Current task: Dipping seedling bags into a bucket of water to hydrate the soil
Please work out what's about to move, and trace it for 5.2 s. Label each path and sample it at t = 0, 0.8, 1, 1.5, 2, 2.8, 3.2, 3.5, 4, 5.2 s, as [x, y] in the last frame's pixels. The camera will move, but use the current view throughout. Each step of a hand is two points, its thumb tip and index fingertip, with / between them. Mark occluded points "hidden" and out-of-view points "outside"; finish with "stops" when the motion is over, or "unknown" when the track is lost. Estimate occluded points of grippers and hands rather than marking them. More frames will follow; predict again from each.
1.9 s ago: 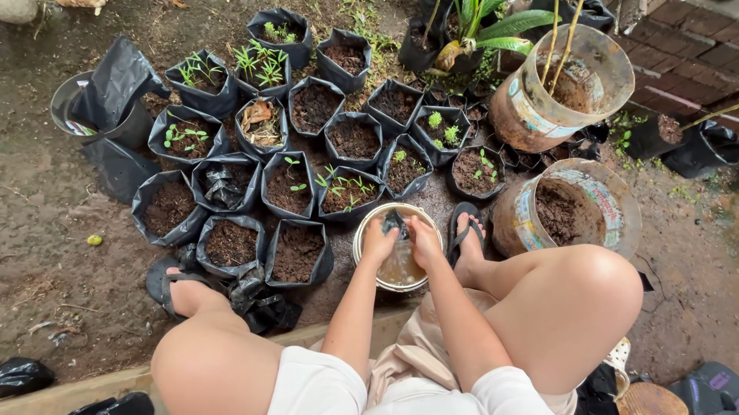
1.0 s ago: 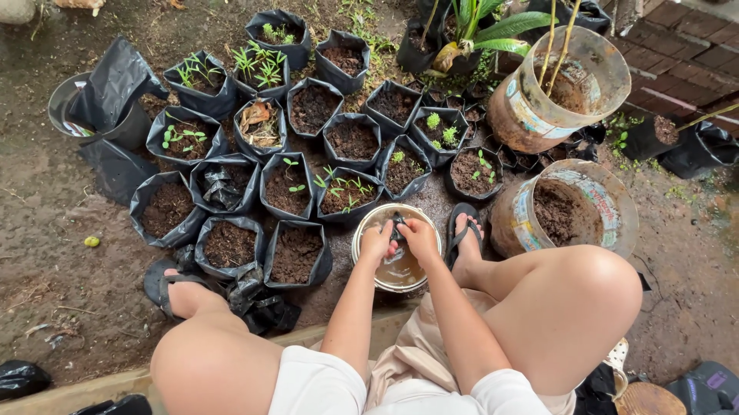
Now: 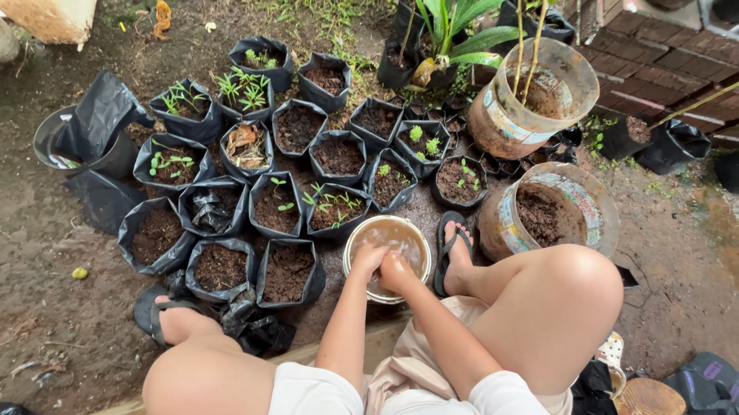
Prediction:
left hand: [397, 248]/[384, 245] [381, 251]/[377, 249] [374, 251]/[376, 248] [376, 255]/[374, 247] [377, 254]/[372, 249] [373, 254]/[372, 246] [374, 253]/[373, 249] [371, 255]/[369, 241] [373, 253]/[367, 241] [376, 261]/[369, 249]
right hand: [376, 270]/[380, 261] [391, 254]/[401, 246] [391, 259]/[396, 254] [393, 256]/[386, 252] [386, 260]/[382, 252] [390, 256]/[385, 244] [388, 255]/[382, 248] [388, 258]/[384, 248] [385, 256]/[386, 246] [378, 263]/[386, 259]

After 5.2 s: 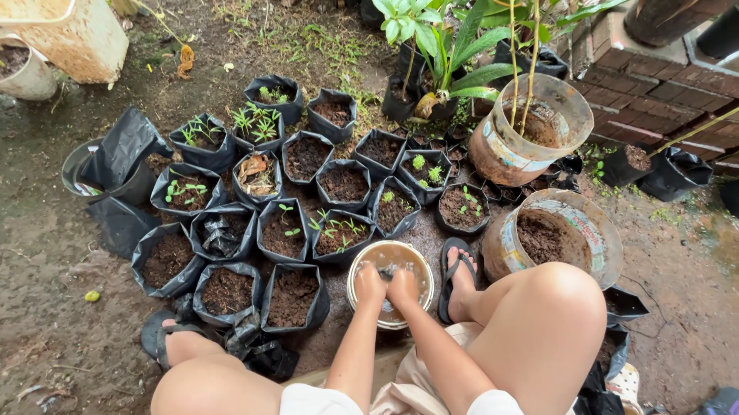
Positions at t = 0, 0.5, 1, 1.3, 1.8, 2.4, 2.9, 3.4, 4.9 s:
left hand: [381, 281]/[374, 269] [381, 273]/[378, 274] [381, 276]/[375, 266] [381, 271]/[377, 272] [375, 269]/[370, 252] [381, 276]/[376, 266] [374, 266]/[375, 268] [384, 274]/[378, 269] [379, 275]/[376, 270]
right hand: [383, 283]/[391, 279] [396, 273]/[393, 267] [396, 274]/[397, 267] [398, 270]/[399, 268] [399, 269]/[403, 266] [398, 271]/[402, 268] [401, 272]/[405, 274] [396, 274]/[398, 275] [402, 270]/[399, 262]

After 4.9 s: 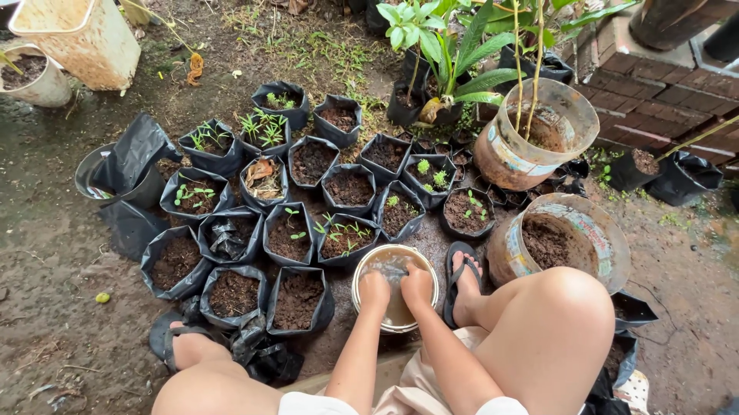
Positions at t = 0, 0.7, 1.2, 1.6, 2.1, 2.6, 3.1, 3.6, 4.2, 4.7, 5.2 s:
left hand: [384, 277]/[380, 272] [382, 269]/[381, 258] [387, 276]/[384, 271] [388, 273]/[382, 261] [388, 264]/[385, 255] [387, 271]/[385, 263] [381, 272]/[383, 270] [392, 272]/[389, 279] [380, 271]/[378, 256] [377, 267]/[380, 268] [378, 267]/[375, 265]
right hand: [407, 273]/[403, 264] [404, 273]/[403, 255] [406, 270]/[406, 267] [399, 274]/[404, 275] [397, 270]/[403, 274] [414, 271]/[411, 252] [412, 277]/[408, 278] [403, 273]/[402, 276] [401, 267]/[395, 260] [405, 271]/[401, 263] [396, 273]/[399, 257]

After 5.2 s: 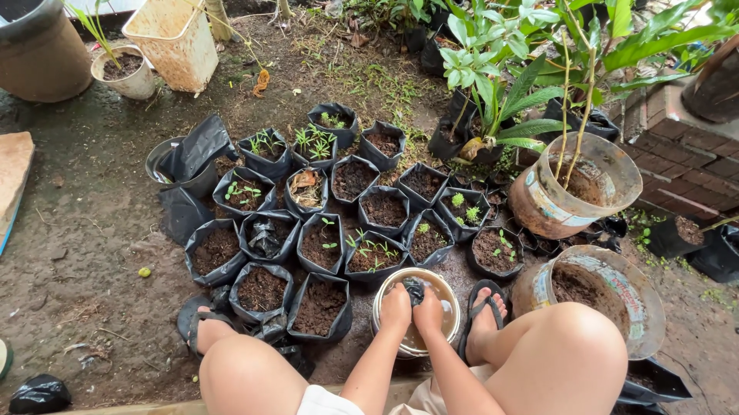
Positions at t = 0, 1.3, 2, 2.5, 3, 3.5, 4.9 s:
small black plastic seedling bag: [413, 290] [413, 299] [411, 294] [412, 295] [408, 292] [411, 296] [428, 270]
left hand: [403, 292]/[400, 289] [402, 297]/[403, 295] [404, 300]/[402, 296] [400, 299]/[400, 292] [397, 290]/[400, 284] [403, 300]/[401, 289] [395, 260]/[419, 268]
right hand: [419, 301]/[424, 286] [421, 309]/[413, 301] [416, 302]/[417, 300] [413, 305]/[427, 280] [412, 303]/[415, 286] [400, 308]/[415, 293] [444, 264]/[447, 259]

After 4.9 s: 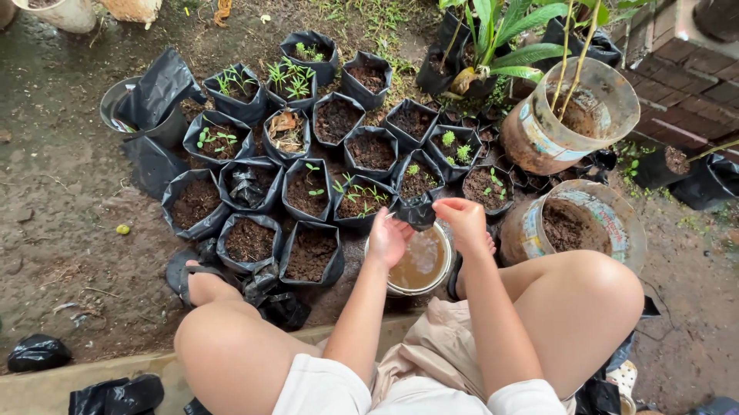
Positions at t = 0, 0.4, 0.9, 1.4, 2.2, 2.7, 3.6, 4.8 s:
small black plastic seedling bag: [416, 212] [424, 192] [426, 182] [421, 172] [454, 134] [494, 137] [418, 170] [527, 102]
left hand: [382, 204]/[407, 210] [407, 192]/[413, 187] [420, 197]/[412, 206] [428, 197]/[417, 173] [406, 171]/[417, 163] [419, 170]/[428, 164] [386, 172]/[404, 149] [424, 195]/[423, 181]
right hand: [432, 206]/[435, 200] [448, 183]/[448, 179] [455, 166]/[455, 168] [448, 158]/[446, 157] [481, 124]/[474, 121] [470, 131]/[465, 125] [442, 143]/[444, 147] [565, 116]/[564, 110]

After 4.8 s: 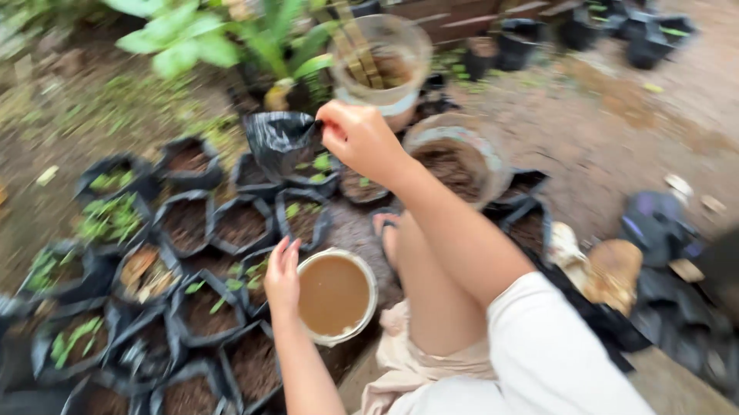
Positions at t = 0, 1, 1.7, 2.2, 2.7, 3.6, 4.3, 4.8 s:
small black plastic seedling bag: [283, 143] outside hidden hidden hidden hidden hidden hidden
small black plastic seedling bag: hidden hidden hidden hidden outside [304, 287] [298, 296] [299, 290]
left hand: [294, 252]/[286, 238] [306, 277]/[293, 255] [270, 291]/[259, 274] [174, 383]/[172, 389] outside [310, 288]/[292, 288] [269, 296]/[277, 297] [282, 291]/[288, 291]
right hand: [326, 129]/[319, 127] [726, 368]/[716, 367] [658, 259]/[666, 240] [255, 307]/[232, 288] [256, 304]/[242, 291] [313, 279]/[317, 272] [299, 299]/[298, 285] [288, 302]/[293, 291]

